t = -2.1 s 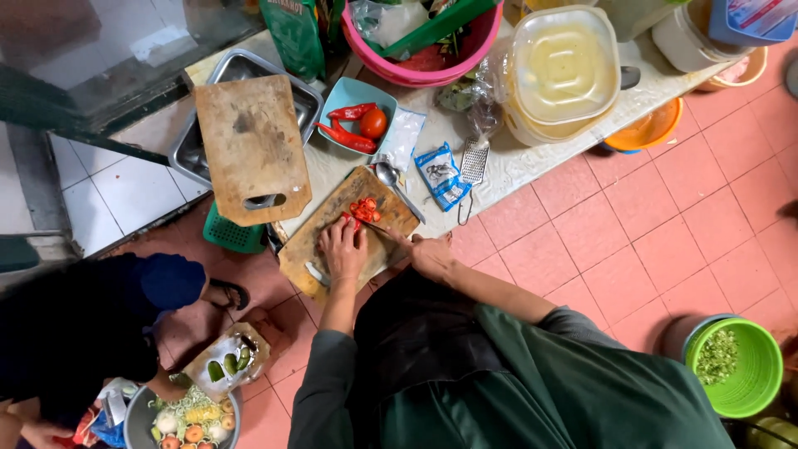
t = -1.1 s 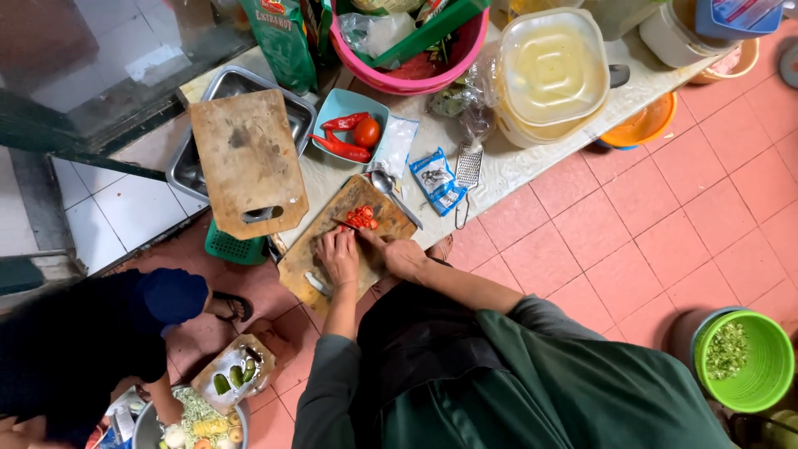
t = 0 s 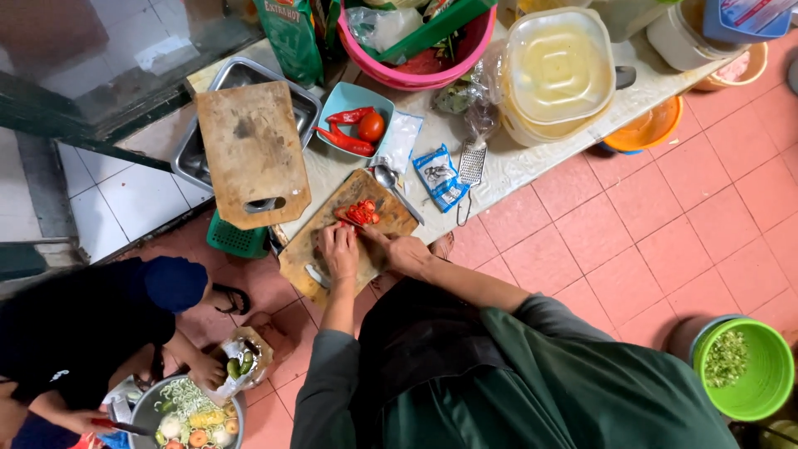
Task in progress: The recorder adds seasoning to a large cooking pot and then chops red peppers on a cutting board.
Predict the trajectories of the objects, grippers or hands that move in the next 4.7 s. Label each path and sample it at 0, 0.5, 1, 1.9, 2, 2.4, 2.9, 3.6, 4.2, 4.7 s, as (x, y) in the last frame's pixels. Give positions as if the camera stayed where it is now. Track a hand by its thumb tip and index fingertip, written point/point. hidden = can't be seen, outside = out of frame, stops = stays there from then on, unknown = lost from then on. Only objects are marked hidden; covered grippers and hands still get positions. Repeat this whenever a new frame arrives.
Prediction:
kitchen knife with red handle: (367, 232) (379, 221) (369, 220) (377, 227) (379, 228) (375, 223) (376, 230) (380, 230) (386, 224) (379, 232)
left hand: (352, 227)/(348, 231) (358, 239)/(355, 226) (358, 227)/(357, 217) (356, 222)/(352, 222) (357, 222)/(352, 224) (355, 226)/(353, 223) (354, 223)/(350, 223) (354, 226)/(351, 230) (354, 228)/(351, 221) (353, 239)/(355, 226)
right hand: (388, 256)/(366, 221) (399, 262)/(384, 216) (398, 243)/(371, 216) (404, 256)/(386, 223) (409, 253)/(390, 222) (404, 250)/(383, 216) (402, 256)/(382, 225) (405, 261)/(386, 231) (418, 250)/(394, 223) (417, 252)/(388, 229)

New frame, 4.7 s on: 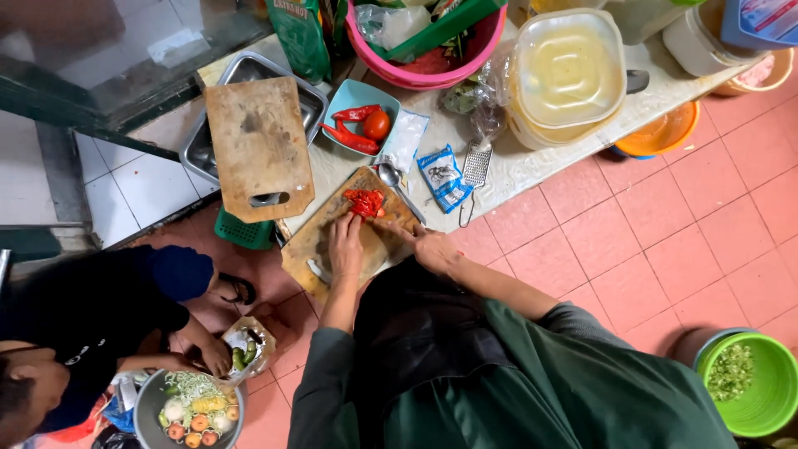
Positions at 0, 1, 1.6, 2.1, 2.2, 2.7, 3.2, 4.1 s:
right hand: (418, 245)/(391, 220) (400, 236)/(375, 209) (406, 240)/(381, 215) (409, 243)/(386, 220) (400, 242)/(377, 212) (414, 250)/(389, 224) (419, 251)/(392, 225) (399, 247)/(374, 224)

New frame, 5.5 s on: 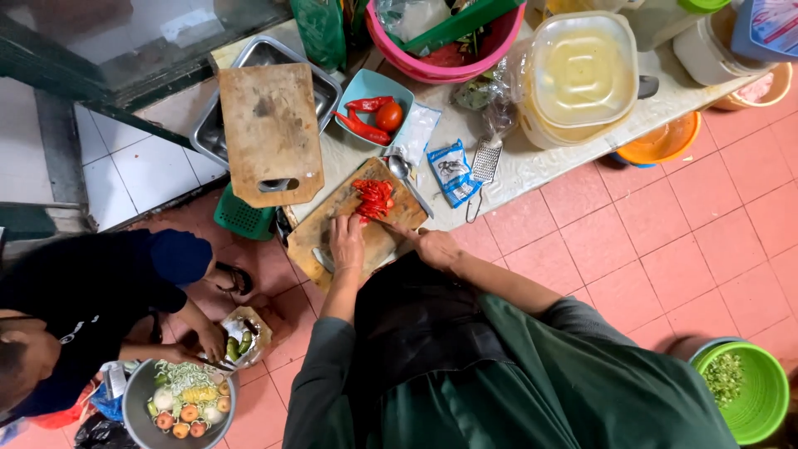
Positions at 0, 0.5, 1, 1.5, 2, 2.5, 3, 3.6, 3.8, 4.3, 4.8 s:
left hand: (360, 224)/(359, 215) (355, 232)/(359, 219) (355, 232)/(355, 218) (357, 228)/(354, 220) (355, 229)/(354, 221) (356, 227)/(354, 221) (353, 237)/(354, 222) (350, 233)/(351, 223) (350, 239)/(351, 228) stops
right hand: (417, 245)/(393, 221) (417, 247)/(390, 221) (417, 244)/(391, 221) (413, 250)/(389, 220) (410, 250)/(387, 220) (399, 247)/(376, 221) (400, 247)/(375, 222) (398, 251)/(376, 226) (416, 246)/(391, 227) (417, 249)/(391, 229) (404, 252)/(378, 229)

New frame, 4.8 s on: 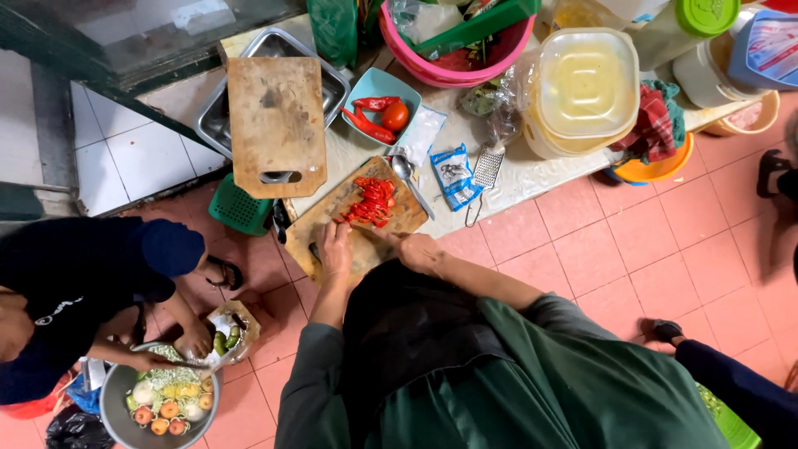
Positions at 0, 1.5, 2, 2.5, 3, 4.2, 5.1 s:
kitchen knife with red handle: (379, 232) (385, 197) (390, 209) (390, 209) (390, 209) (390, 209) (377, 205)
cut red chili pepper: (348, 220) (366, 215) stops
pair of long red chili peppers: (369, 126) (379, 119) (377, 113) (397, 176) (399, 192) (419, 131) (326, 244)
long red chili pepper: (375, 104) (375, 104) (375, 104) (375, 104) (375, 104) (386, 96) (310, 242)
left hand: (347, 230)/(348, 227) (370, 116)/(372, 113) (375, 130)/(369, 113) (392, 182)/(383, 153) (390, 188)/(385, 164) (386, 97)/(376, 76) (310, 226)/(310, 219)
right hand: (401, 249)/(376, 226) (405, 196)/(393, 182) (406, 166)/(401, 149) (406, 169)/(402, 164) (400, 197)/(400, 182) (419, 131)/(419, 130) (409, 215)/(398, 194)

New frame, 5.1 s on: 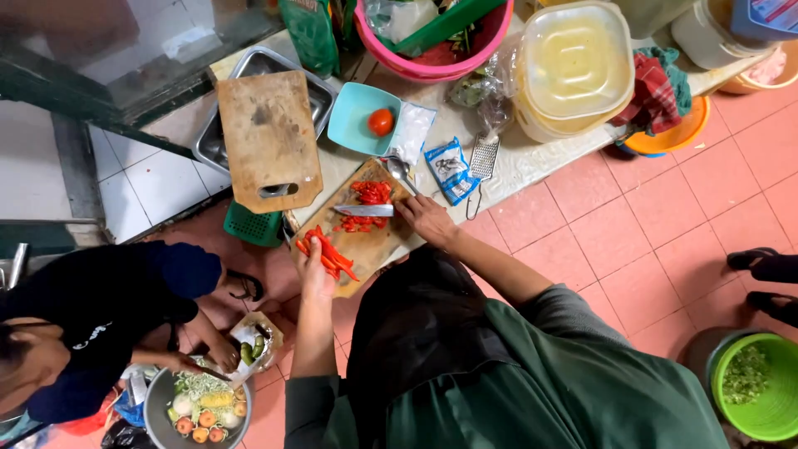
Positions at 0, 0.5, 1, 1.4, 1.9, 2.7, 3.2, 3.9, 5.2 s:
kitchen knife with red handle: (380, 211) (383, 225) (396, 225) (387, 231) (384, 226) (386, 229) (385, 226) (385, 230) (378, 233)
cut red chili pepper: (362, 222) (372, 207) (381, 191) stops
pair of long red chili peppers: (332, 256) (336, 254) (353, 223) (350, 224) (355, 223) (354, 222) (358, 222) (356, 225) (352, 232)
long red chili pepper: (317, 254) (324, 241) (342, 229) (342, 233) (348, 229) (347, 229) (350, 227) (348, 229) (343, 237)
left hand: (314, 239)/(315, 231) (339, 238)/(330, 234) (365, 226)/(351, 215) (360, 228)/(356, 215) (366, 228)/(355, 214) (359, 233)/(362, 218) (362, 230)/(363, 217) (361, 234)/(361, 221) (361, 239)/(358, 226)
right hand: (412, 219)/(399, 199) (406, 251)/(392, 226) (418, 246)/(414, 231) (416, 254)/(395, 228) (409, 247)/(387, 218) (418, 250)/(395, 226) (412, 251)/(392, 222) (413, 255)/(397, 229) (393, 260)/(376, 225)

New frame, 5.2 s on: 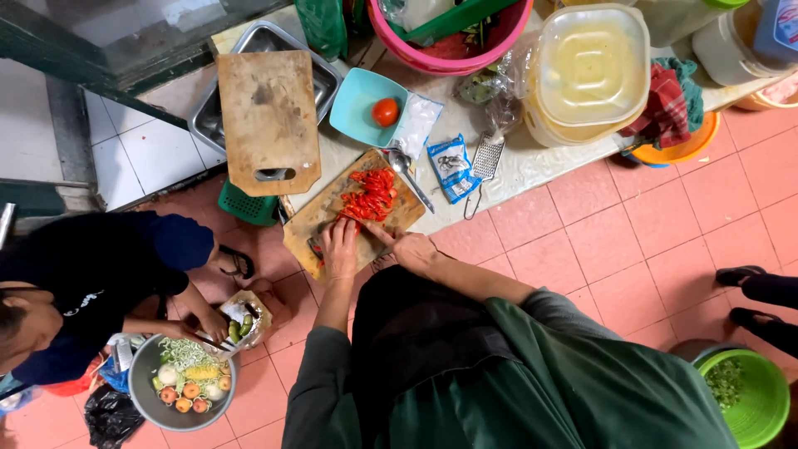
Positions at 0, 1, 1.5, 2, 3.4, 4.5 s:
right hand: (384, 256)/(369, 220) (398, 251)/(375, 224) (416, 250)/(391, 227) (404, 253)/(383, 227) (407, 253)/(381, 230) (396, 246)/(370, 216)

